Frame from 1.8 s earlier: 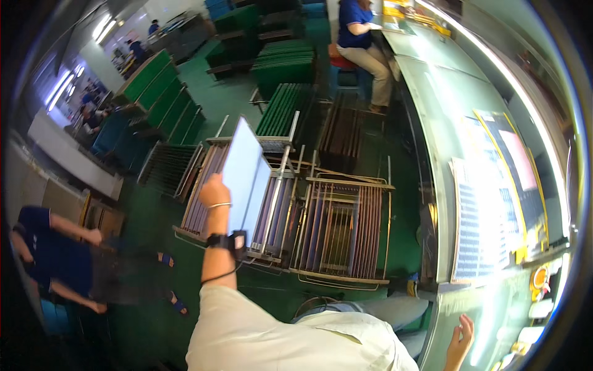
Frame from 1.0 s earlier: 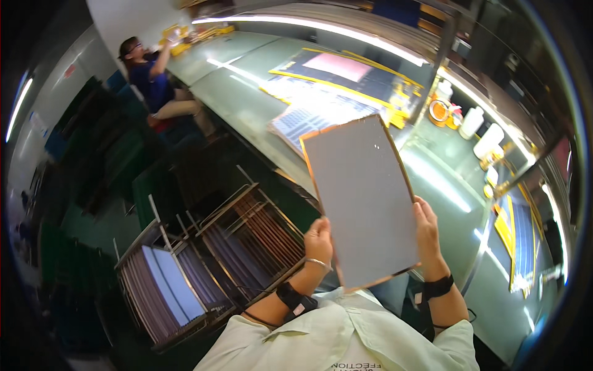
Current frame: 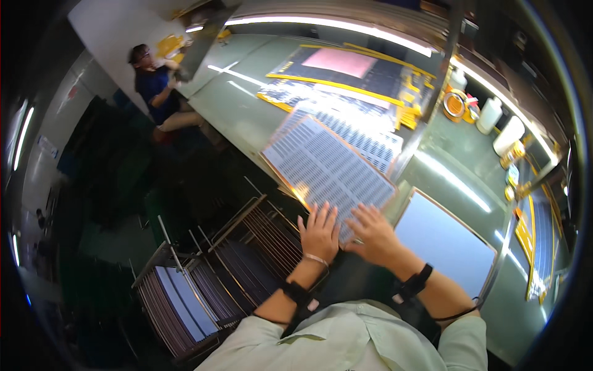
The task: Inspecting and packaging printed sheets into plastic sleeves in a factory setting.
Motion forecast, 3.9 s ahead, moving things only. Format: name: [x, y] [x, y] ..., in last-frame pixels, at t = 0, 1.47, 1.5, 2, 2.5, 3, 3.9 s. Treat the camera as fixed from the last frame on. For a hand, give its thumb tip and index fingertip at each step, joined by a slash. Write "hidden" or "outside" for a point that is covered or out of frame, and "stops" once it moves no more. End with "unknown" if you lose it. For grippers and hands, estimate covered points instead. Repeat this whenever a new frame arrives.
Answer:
copper-edged pale blue panel: [329, 174] [308, 185] stops
clear film printed with bars and crosses: [329, 174] [444, 257] [446, 259] [471, 265] [470, 259] [464, 253] [477, 244]
left hand: [337, 227]/[331, 209] [317, 229]/[345, 245] [324, 233]/[346, 250] [366, 252]/[366, 249] [365, 248]/[363, 246] [367, 253]/[362, 252] [393, 240]/[398, 219]
right hand: [349, 248]/[349, 221] [450, 308]/[457, 294] [447, 313]/[454, 300] [462, 316]/[464, 320] [462, 313]/[465, 317] [465, 316]/[467, 321] [484, 269]/[494, 257]

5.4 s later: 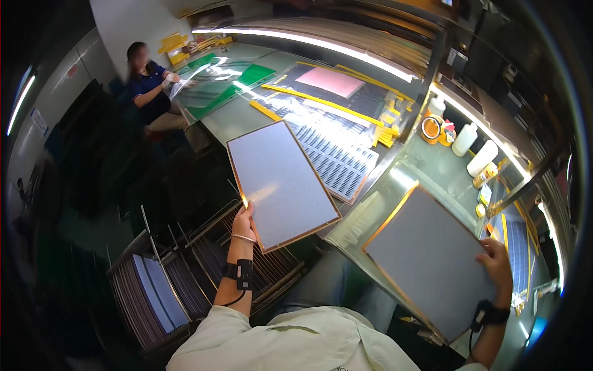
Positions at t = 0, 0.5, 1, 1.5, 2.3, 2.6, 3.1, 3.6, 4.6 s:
copper-edged pale blue panel: [434, 262] [417, 263] stops
copper-edged pale blue panel: [281, 185] [326, 153] [285, 198] [291, 193] [295, 198] [304, 194] [254, 216] [205, 259] [232, 253]
clear film printed with bars and circles: hidden hidden [282, 199] [284, 195] [284, 191] [294, 184] [430, 111] [451, 234] [434, 253]
left hand: [249, 201]/[255, 198] [291, 195]/[304, 187] [258, 224]/[282, 214] [261, 215]/[291, 204] [257, 214]/[284, 206] [272, 213]/[291, 205] [235, 242]/[236, 235] [216, 275]/[214, 278] [245, 270]/[241, 269]
right hand: [486, 252]/[490, 241] [382, 222]/[384, 207] [302, 268]/[295, 264] [291, 261]/[292, 252] [313, 222]/[311, 229] [311, 211]/[309, 216] [508, 136]/[505, 125] [500, 270]/[495, 264] [460, 300]/[466, 289]

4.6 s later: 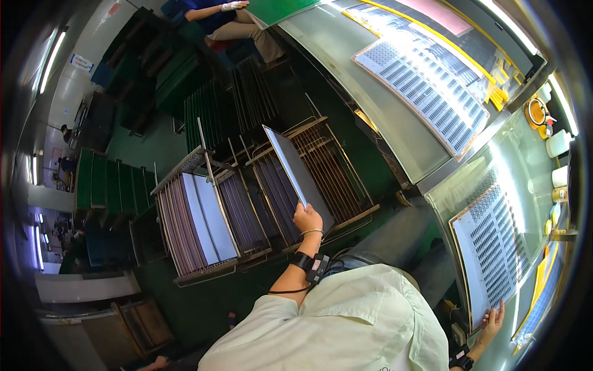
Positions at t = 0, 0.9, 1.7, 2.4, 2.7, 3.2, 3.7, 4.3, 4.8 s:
clear film printed with bars and circles: [496, 246] [466, 266] [484, 263] stops
left hand: [309, 204]/[305, 201] [424, 231]/[421, 230] [444, 223]/[449, 212] [444, 221]/[445, 215] [443, 220]/[443, 214] [442, 228]/[442, 221] [445, 226]/[442, 217] [439, 226]/[457, 224] [467, 223]/[478, 204]
right hand: [494, 309]/[503, 300] [461, 333]/[470, 324] [464, 330]/[465, 335] [464, 332]/[463, 336] [465, 329]/[465, 335] [465, 333]/[464, 339] [466, 332]/[465, 338] [497, 308]/[508, 297] [504, 297]/[513, 289]

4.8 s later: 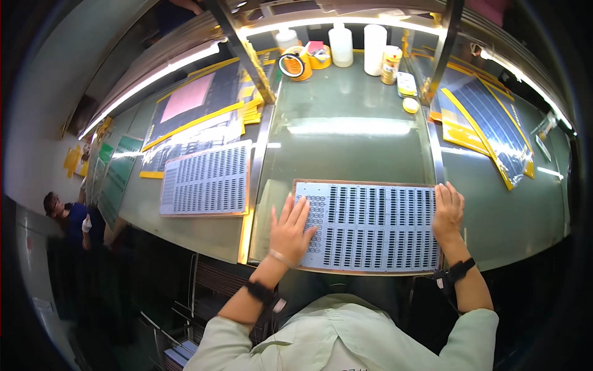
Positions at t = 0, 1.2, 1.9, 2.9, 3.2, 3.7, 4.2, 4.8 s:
copper-edged pale blue panel: [367, 227] [367, 227] [331, 32] hidden hidden hidden hidden hidden
copper-edged pale blue panel: hidden hidden hidden hidden hidden [187, 330] [136, 294] [355, 212]
clear film printed with bars and circles: [367, 227] [361, 224] [330, 33] hidden hidden hidden hidden hidden
left hand: [314, 227]/[307, 206] [319, 203]/[301, 176] [231, 206]/[211, 192] [218, 276]/[214, 280] [229, 305]/[227, 311] [207, 325]/[212, 328] [190, 298]/[201, 306] [235, 233]/[214, 220]
right hand: [440, 202]/[439, 187] [393, 273]/[397, 242] [540, 126]/[536, 90] [242, 171]/[227, 166] [298, 239]/[290, 233] [303, 238]/[294, 237] [296, 266]/[288, 251] [438, 200]/[438, 201]

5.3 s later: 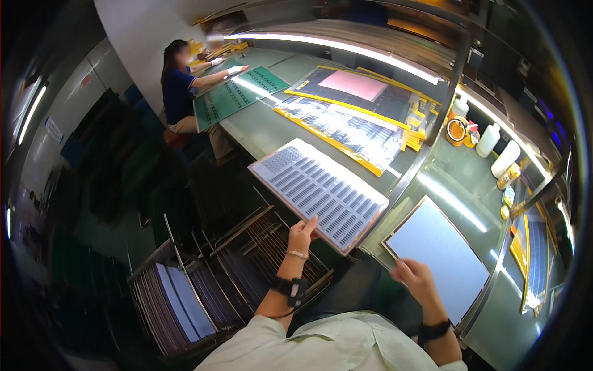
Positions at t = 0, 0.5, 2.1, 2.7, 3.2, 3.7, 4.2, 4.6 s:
copper-edged pale blue panel: [318, 195] [316, 190] [314, 205] [314, 212] [314, 207] [320, 187] [316, 184] [323, 195]
clear film printed with bars and crosses: [318, 195] [316, 190] [314, 200] [316, 158] [341, 148] [374, 149] [316, 184] [326, 197]
left hand: [313, 220]/[317, 225] [271, 213]/[306, 202] [299, 227]/[301, 222] [304, 229]/[302, 227] [301, 234]/[301, 230] [309, 222]/[307, 217] [306, 228]/[304, 221] [309, 249]/[308, 243]
right hand: [403, 265]/[398, 264] [334, 247]/[325, 233] [356, 236]/[350, 225] [381, 174]/[375, 171] [394, 205]/[382, 197] [470, 178]/[459, 168] [392, 253]/[382, 250] [379, 168]/[375, 169]

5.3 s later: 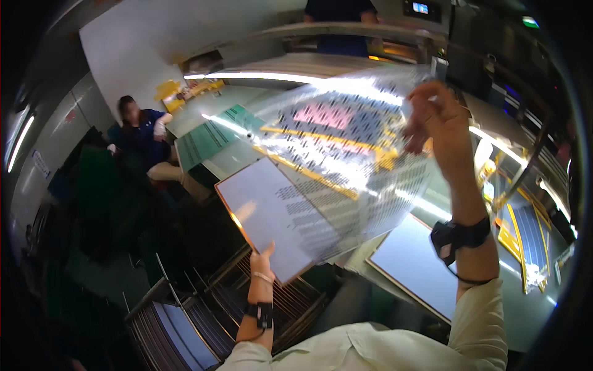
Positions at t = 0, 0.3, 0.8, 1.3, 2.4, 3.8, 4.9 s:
clear film printed with bars and crosses: [343, 162] [435, 175] [427, 264] [413, 278] [421, 273] stops
left hand: [273, 242]/[268, 236] [270, 232]/[251, 236] [366, 246]/[367, 247] [350, 246]/[350, 247] [361, 257]/[359, 248] [358, 267]/[373, 260] [393, 236]/[390, 214]
right hand: [415, 97]/[409, 98] [472, 108]/[464, 109] [447, 210]/[447, 203] [442, 339]/[440, 340] [450, 326]/[454, 328] [468, 288]/[475, 275] [465, 285]/[480, 270]

